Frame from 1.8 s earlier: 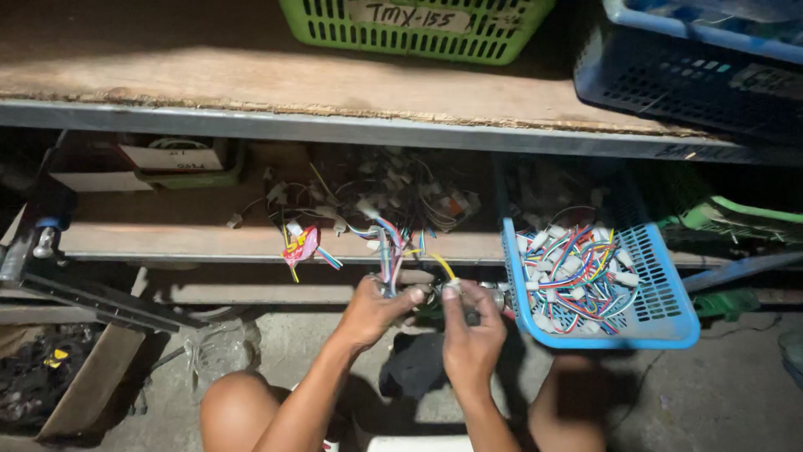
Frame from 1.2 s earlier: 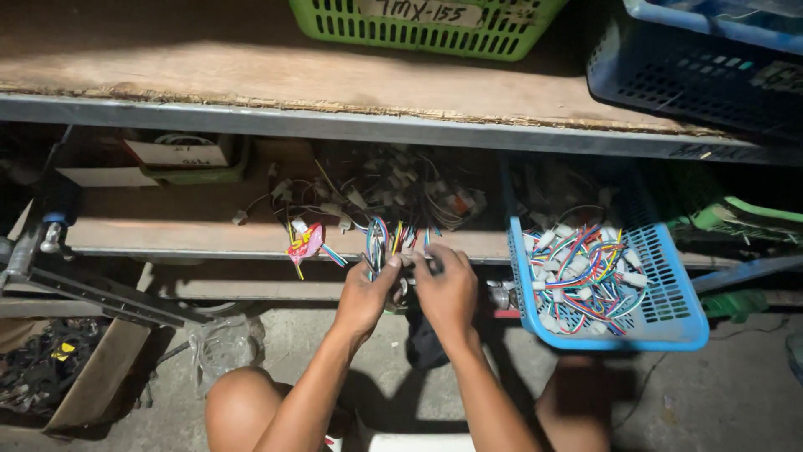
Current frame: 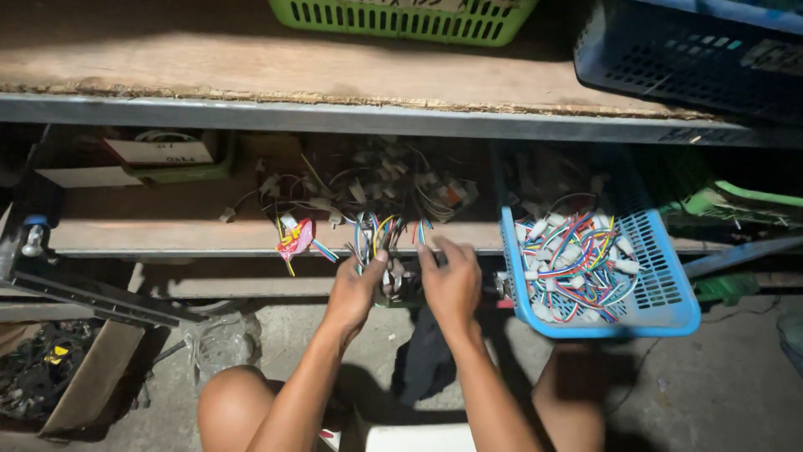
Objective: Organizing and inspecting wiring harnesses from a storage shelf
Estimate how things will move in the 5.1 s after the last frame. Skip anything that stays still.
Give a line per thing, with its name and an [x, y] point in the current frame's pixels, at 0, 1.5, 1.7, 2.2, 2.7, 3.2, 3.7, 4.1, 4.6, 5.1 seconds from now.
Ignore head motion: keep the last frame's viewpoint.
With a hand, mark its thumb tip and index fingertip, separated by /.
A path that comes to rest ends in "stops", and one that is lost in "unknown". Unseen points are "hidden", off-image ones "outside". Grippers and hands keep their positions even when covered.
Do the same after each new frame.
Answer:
bundle of multicolored wiring harnesses: [370, 246] [378, 259] [372, 246] [363, 238] [313, 238] [313, 238] [278, 243] [231, 254] [214, 254] [235, 254]
black cloth: [424, 355] [434, 324] [440, 325] [405, 342] [423, 316] [422, 323] [430, 320] [433, 328] [360, 331] [352, 313]
multicolored harness with white connector: [320, 249] [320, 249] [320, 249] [320, 249] [320, 249] [320, 249] [320, 249] [320, 249] [317, 252] [330, 228]
left hand: [383, 249]/[386, 267] [402, 283]/[387, 298] [387, 256]/[382, 281] [378, 260]/[374, 275] [325, 257]/[344, 278] [337, 250]/[350, 270] [271, 291]/[290, 314] [235, 293]/[258, 315] [241, 243]/[248, 259] [263, 252]/[267, 274]
right hand: [421, 249]/[433, 244] [415, 264]/[417, 237] [426, 261]/[429, 248] [396, 287]/[397, 284] [415, 229]/[416, 229] [455, 239]/[446, 242] [438, 256]/[438, 249] [431, 260]/[432, 257] [327, 272]/[339, 249] [364, 252]/[361, 244]

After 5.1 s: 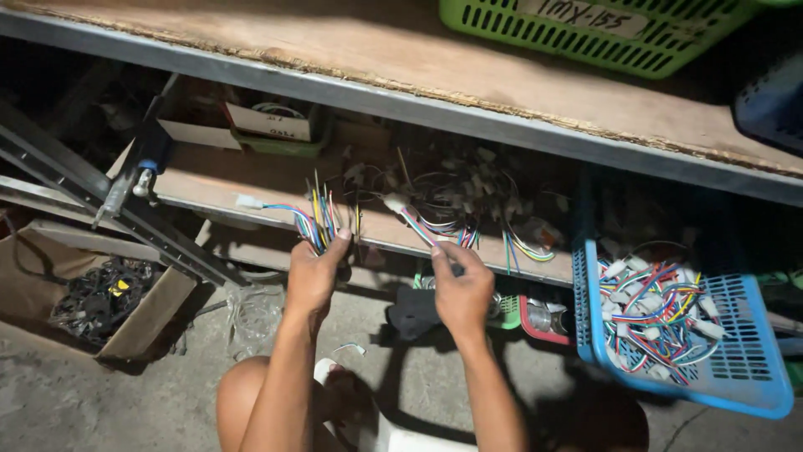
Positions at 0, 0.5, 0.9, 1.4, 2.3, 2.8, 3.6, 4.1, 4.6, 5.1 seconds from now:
bundle of multicolored wiring harnesses: [319, 229] [326, 230] [364, 248] [311, 222] [408, 250] [420, 283] [490, 339] [499, 338] [441, 301] [441, 307]
black cloth: [414, 311] [448, 350] [433, 331] [377, 319] [514, 405] [530, 422] [546, 386] [554, 377] [522, 362] [550, 381]
yellow wire harness: [358, 223] [358, 223] [363, 226] [369, 228] [485, 321] [505, 289] [570, 415] [558, 418] [442, 361] [472, 333]
multicolored harness with white connector: [414, 223] [399, 260] [392, 250] hidden hidden hidden hidden hidden hidden hidden
left hand: [344, 233]/[342, 254] [352, 239]/[347, 257] [377, 278]/[364, 289] [333, 231]/[341, 247] [432, 282]/[421, 294] [440, 284]/[442, 282] [515, 354]/[515, 356] [534, 368]/[525, 378] [447, 297]/[457, 309] [448, 296]/[458, 313]
right hand: [437, 254]/[436, 246] [440, 289]/[430, 283] [413, 257]/[409, 254] [377, 263]/[371, 257] [510, 363]/[501, 361] [551, 388]/[537, 345] [584, 350]/[564, 332] [586, 341]/[566, 318] [553, 389]/[557, 388] [646, 412]/[618, 405]

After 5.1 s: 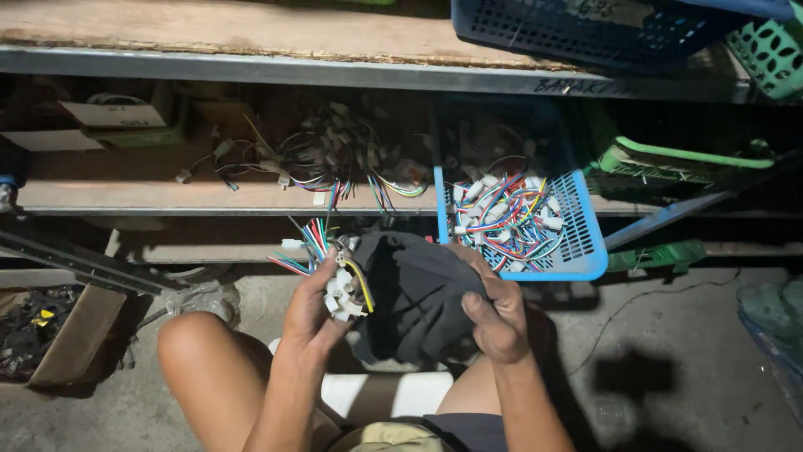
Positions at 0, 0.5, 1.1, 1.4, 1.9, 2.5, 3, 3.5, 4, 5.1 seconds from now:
bundle of multicolored wiring harnesses: [324, 261] [311, 260] [330, 264] [351, 267] [380, 275] [394, 290] [361, 283] [402, 297] [382, 283] [410, 225]
black cloth: [412, 298] [419, 302] [419, 319] [432, 314] [439, 308] [469, 305] [496, 293] [439, 334] [437, 316] [498, 295]
yellow wire harness: [360, 279] [387, 261] [385, 220] [417, 239] [466, 234] [481, 259] [441, 243] [442, 237] [448, 233] [474, 202]
left hand: [328, 251]/[341, 263] [325, 245]/[336, 257] [349, 255]/[359, 260] [386, 279]/[391, 267] [418, 297]/[413, 313] [428, 320]/[426, 325] [399, 306]/[392, 314] [408, 319]/[411, 298] [417, 310]/[414, 323] [441, 250]/[422, 265]
right hand: [464, 296]/[445, 297] [502, 284]/[464, 257] [436, 285]/[423, 286] [445, 291]/[435, 275] [442, 299]/[436, 279] [487, 270]/[476, 248] [543, 255]/[538, 244] [432, 309]/[434, 290] [438, 302]/[431, 295] [557, 259]/[552, 275]

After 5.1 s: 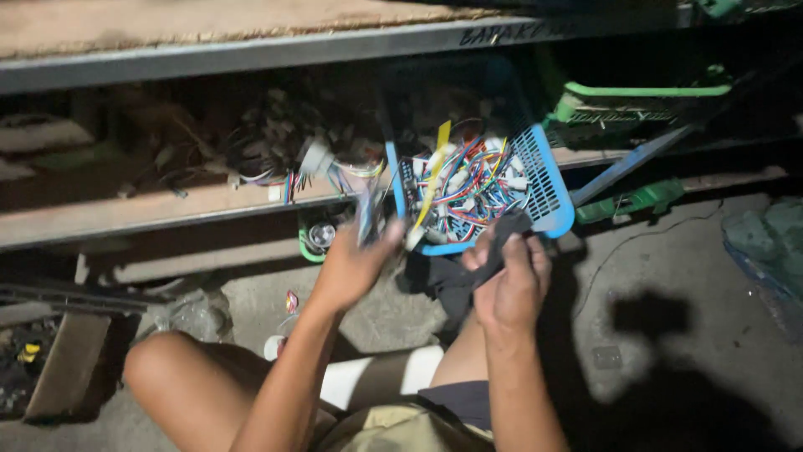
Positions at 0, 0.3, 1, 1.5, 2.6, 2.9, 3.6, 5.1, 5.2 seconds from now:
bundle of multicolored wiring harnesses: [368, 220] [368, 222] [351, 244] [346, 254] [348, 257] [338, 248] [319, 259] [339, 269] [349, 268]
black cloth: [462, 276] [458, 289] [390, 315] [418, 318] [398, 294] [396, 319] [399, 314] [413, 314] [411, 315]
yellow wire harness: [432, 186] [470, 193] stops
red, blue and green harness with white connectors: hidden hidden hidden [378, 241] [382, 227] [377, 221] [377, 236] [428, 256] [424, 256]
left hand: [402, 240]/[387, 258] [385, 232]/[399, 235] [372, 263]/[393, 263] [369, 277]/[383, 288] [377, 277]/[370, 242] [366, 267]/[372, 261] [348, 268]/[358, 258] [369, 280]/[377, 279] [376, 282]/[390, 281]
right hand: [515, 232]/[511, 248] [487, 275]/[480, 261] [400, 294]/[396, 276] [429, 268]/[426, 266] [409, 278]/[418, 259] [392, 307]/[388, 264] [439, 275]/[429, 281] [424, 288]/[424, 285] [419, 287]/[420, 292]

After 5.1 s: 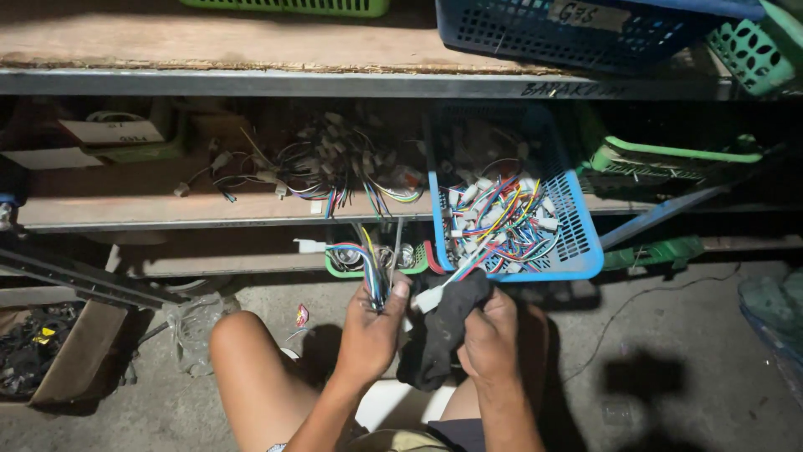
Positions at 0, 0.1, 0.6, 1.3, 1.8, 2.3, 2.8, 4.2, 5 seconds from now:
bundle of multicolored wiring harnesses: [375, 274] [384, 274] [395, 279] [383, 274] [392, 276] [377, 260] [397, 262] [424, 187] [409, 228]
black cloth: [442, 326] [440, 327] [451, 316] [452, 312] [444, 313] [451, 294] [448, 314] [466, 303] [427, 337]
red, blue and green harness with white connectors: [462, 271] [458, 270] [456, 268] [443, 257] [451, 268] [441, 233] [461, 239] hidden hidden
left hand: [403, 288]/[410, 288] [409, 291]/[421, 292] [422, 308]/[415, 312] [412, 297]/[407, 304] [419, 305]/[419, 301] [411, 275]/[407, 283] [428, 285]/[421, 289] [445, 197]/[443, 215] [426, 235]/[434, 279]
right hand: [454, 301]/[455, 299] [450, 300]/[451, 305] [470, 286]/[467, 291] [470, 291]/[464, 277] [471, 269]/[457, 261] [469, 268]/[464, 264] [484, 260]/[481, 248] [543, 261]/[535, 253] [454, 270]/[447, 262]

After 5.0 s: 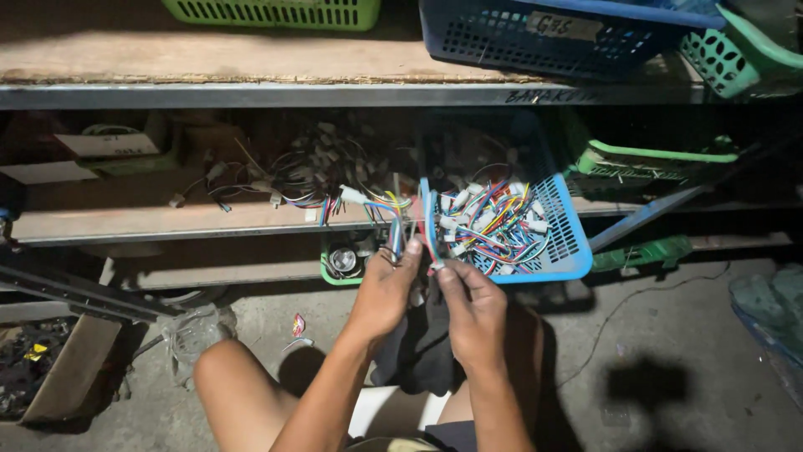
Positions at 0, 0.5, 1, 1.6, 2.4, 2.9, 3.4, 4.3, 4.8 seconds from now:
bundle of multicolored wiring harnesses: [398, 234] [390, 248] [376, 265] [380, 268] [405, 281] [390, 276] [372, 264] [402, 277] [386, 279]
black cloth: [418, 342] [418, 335] [428, 335] [419, 329] [425, 354] [422, 329] [412, 333] [417, 346] [433, 320]
short red, white and teal wire harness: [429, 232] [425, 232] [403, 252] [420, 248] [431, 279] [422, 268] [408, 251] [445, 274] [442, 273]
left hand: [414, 240]/[423, 283] [434, 266]/[434, 266] [412, 283]/[413, 280] [408, 281]/[401, 304] [436, 316]/[429, 323] [409, 303]/[410, 314] [400, 291]/[403, 285] [405, 317]/[410, 304] [418, 313]/[414, 308]
right hand: [443, 274]/[437, 267] [439, 270]/[432, 270] [470, 253]/[445, 267] [445, 261]/[430, 272] [452, 261]/[444, 273] [430, 279]/[426, 280] [451, 296]/[438, 291] [432, 309]/[426, 291] [460, 285]/[449, 264]

